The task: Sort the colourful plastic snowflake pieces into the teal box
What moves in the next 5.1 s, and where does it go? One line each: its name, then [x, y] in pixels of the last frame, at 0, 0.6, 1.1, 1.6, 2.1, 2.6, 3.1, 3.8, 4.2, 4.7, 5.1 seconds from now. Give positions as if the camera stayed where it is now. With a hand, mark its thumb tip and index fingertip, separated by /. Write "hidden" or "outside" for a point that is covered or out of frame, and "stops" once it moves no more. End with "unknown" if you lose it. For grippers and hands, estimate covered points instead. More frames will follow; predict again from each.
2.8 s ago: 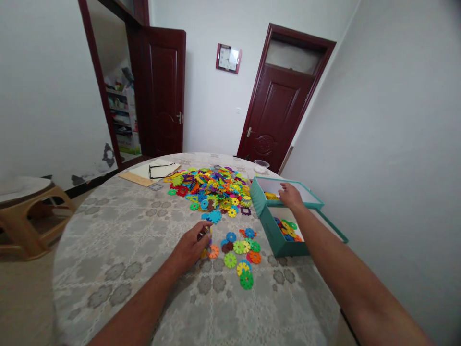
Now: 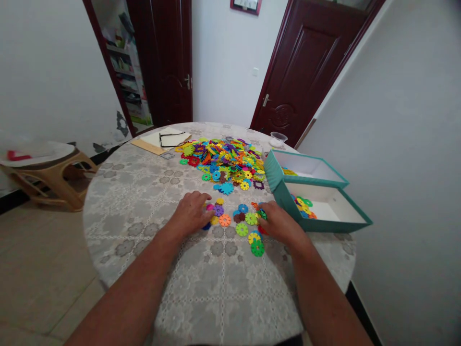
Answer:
orange plastic frame piece: [255, 206] [255, 206] [237, 196] [240, 195] [240, 197] [249, 189] [265, 159] hidden hidden hidden hidden
bunch of mostly yellow and green snowflake pieces: [250, 229] [249, 229] [237, 214] [240, 216] [240, 217] [240, 217] [240, 217] [240, 217] [240, 217] [238, 209] [238, 212]
left hand: [212, 210]/[211, 200] [232, 225]/[227, 202] [239, 209]/[234, 195] [238, 213]/[236, 201] [234, 213]/[241, 198] [232, 207]/[235, 201] [228, 207]/[230, 206] [228, 218]/[230, 203] [225, 229]/[228, 211] [230, 212]/[231, 204] [235, 214]/[234, 209]
right hand: [261, 218]/[257, 212] [245, 239]/[255, 214] [246, 200]/[241, 192] [242, 200]/[243, 194] [243, 201]/[244, 193] [248, 192]/[247, 188] [270, 160]/[268, 159] [250, 208]/[247, 202] [249, 226]/[244, 207] [248, 212]/[244, 207] [248, 217]/[242, 211]

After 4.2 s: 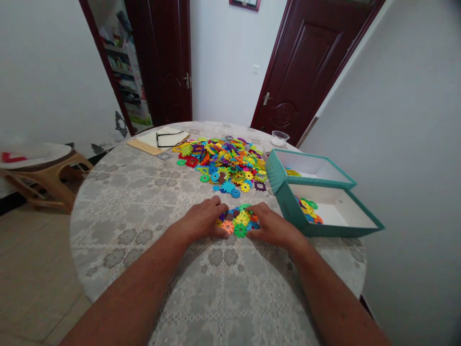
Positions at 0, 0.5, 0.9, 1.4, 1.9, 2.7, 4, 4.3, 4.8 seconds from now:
bunch of mostly yellow and green snowflake pieces: [241, 222] [239, 213] [239, 217] [241, 220] [239, 223] [237, 222] [233, 230] [230, 229] [241, 218]
left hand: [225, 235]/[228, 215] [231, 217]/[231, 208] [236, 219]/[234, 213] [236, 222]/[239, 215] [233, 218]/[236, 216] [235, 225]/[233, 221] [209, 229]/[213, 222] [216, 231]/[217, 230] [227, 221]/[228, 219]
right hand: [251, 232]/[245, 211] [249, 217]/[246, 211] [249, 222]/[243, 215] [246, 219]/[244, 220] [240, 219]/[243, 223] [240, 223]/[238, 229] [232, 235]/[228, 230] [230, 235]/[220, 222] [240, 221]/[240, 218]

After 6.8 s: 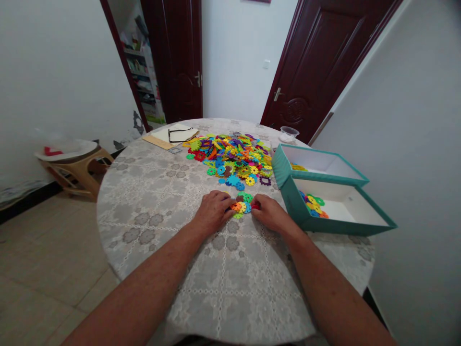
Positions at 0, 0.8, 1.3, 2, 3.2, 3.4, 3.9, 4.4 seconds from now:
bunch of orange and pink snowflake pieces: [238, 207] [238, 209] [237, 208] [283, 182] hidden hidden hidden hidden
left hand: [235, 212]/[237, 204] [236, 212]/[237, 206] [238, 208]/[236, 209] [221, 198]/[221, 194] [221, 209]/[220, 202] [223, 213]/[222, 202] [222, 213]/[223, 202] [233, 220]/[230, 210]
right hand: [255, 210]/[252, 208] [247, 213]/[245, 212] [237, 210]/[238, 211] [283, 186]/[284, 186] [241, 213]/[242, 213] [236, 217]/[240, 211] [240, 214]/[243, 214] [240, 218]/[241, 214]

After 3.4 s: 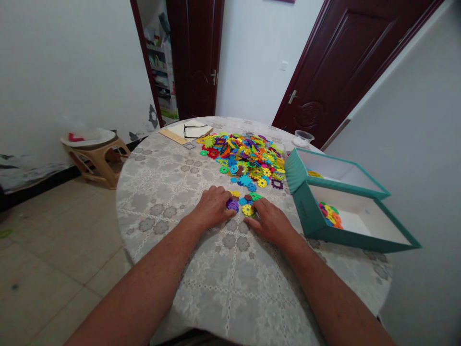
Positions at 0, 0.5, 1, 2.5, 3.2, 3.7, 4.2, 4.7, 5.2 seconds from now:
yellow snowflake piece: [247, 210] [247, 210] [247, 212] [252, 212] [273, 197] [331, 198] hidden hidden hidden
purple and magenta snowflake pieces: [233, 205] [232, 205] hidden hidden [234, 205] [233, 206] [233, 206] [235, 213] [241, 214]
left hand: [233, 211]/[233, 200] [233, 212]/[234, 201] [244, 220]/[240, 209] [241, 214]/[244, 215] [234, 206]/[237, 204] [226, 207]/[229, 198] [228, 206]/[227, 201] [228, 210]/[228, 208] [236, 215]/[240, 215]
right hand: [247, 217]/[251, 211] [251, 214]/[254, 215] [251, 218]/[252, 215] [253, 218]/[251, 209] [271, 203]/[265, 192] [331, 198]/[329, 189] [250, 209]/[246, 201] [238, 219]/[239, 212] [243, 221]/[240, 216]

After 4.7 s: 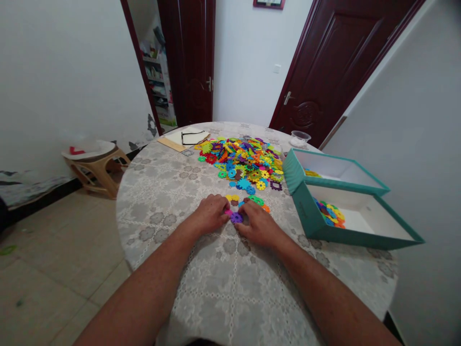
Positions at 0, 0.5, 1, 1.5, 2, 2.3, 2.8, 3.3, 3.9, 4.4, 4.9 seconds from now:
purple and magenta snowflake pieces: [235, 217] [241, 218] [260, 205] [318, 198] hidden hidden hidden hidden hidden hidden hidden
dark blue snowflake piece: hidden hidden [236, 217] [237, 217] [247, 217] [253, 209] hidden hidden hidden hidden hidden
bunch of green, orange and blue snowflake pieces: [257, 202] [257, 202] [257, 202] [257, 202] [257, 202] [257, 202] [257, 202] [252, 205] [257, 215] stops
left hand: [227, 215]/[228, 212] [236, 220]/[239, 220] [235, 217]/[241, 211] [234, 221]/[237, 215] [246, 219]/[244, 218] [245, 212]/[244, 211] [237, 214]/[238, 201] [240, 222]/[250, 210] [242, 219]/[249, 211] [245, 225]/[254, 213] [250, 231]/[258, 218]
right hand: [238, 224]/[238, 216] [243, 225]/[240, 220] [257, 206]/[258, 208] [323, 194]/[327, 196] [256, 213]/[253, 212] [258, 206]/[255, 209] [323, 188]/[316, 183] [254, 210]/[251, 199] [263, 211]/[260, 203] [268, 217]/[268, 211] [263, 218]/[264, 211]

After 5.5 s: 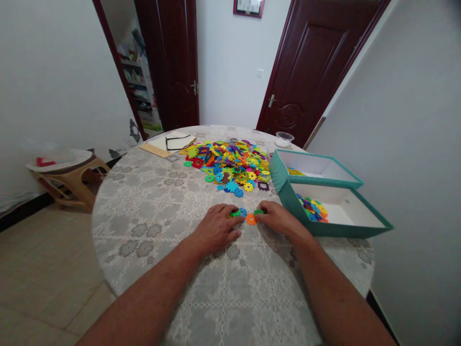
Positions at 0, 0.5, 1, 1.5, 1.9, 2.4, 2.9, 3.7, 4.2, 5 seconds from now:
bunch of green, orange and blue snowflake pieces: [256, 214] [253, 217] [251, 210] [241, 213] [239, 214] [240, 215] [236, 218] [254, 201] [311, 194] hidden
left hand: [239, 234]/[246, 220] [235, 228]/[238, 221] [233, 225]/[237, 220] [226, 216]/[234, 215] [228, 221]/[235, 217] [231, 221]/[234, 218] [231, 220]/[235, 218] [228, 218]/[232, 213] [222, 221]/[222, 212] [226, 220]/[223, 212]
right hand: [258, 216]/[259, 217] [253, 222]/[253, 215] [248, 215]/[249, 214] [239, 218]/[236, 211] [239, 218]/[237, 211] [240, 218]/[237, 212] [238, 220]/[233, 215] [255, 204]/[251, 199] [315, 192]/[310, 187] [241, 222]/[242, 217]

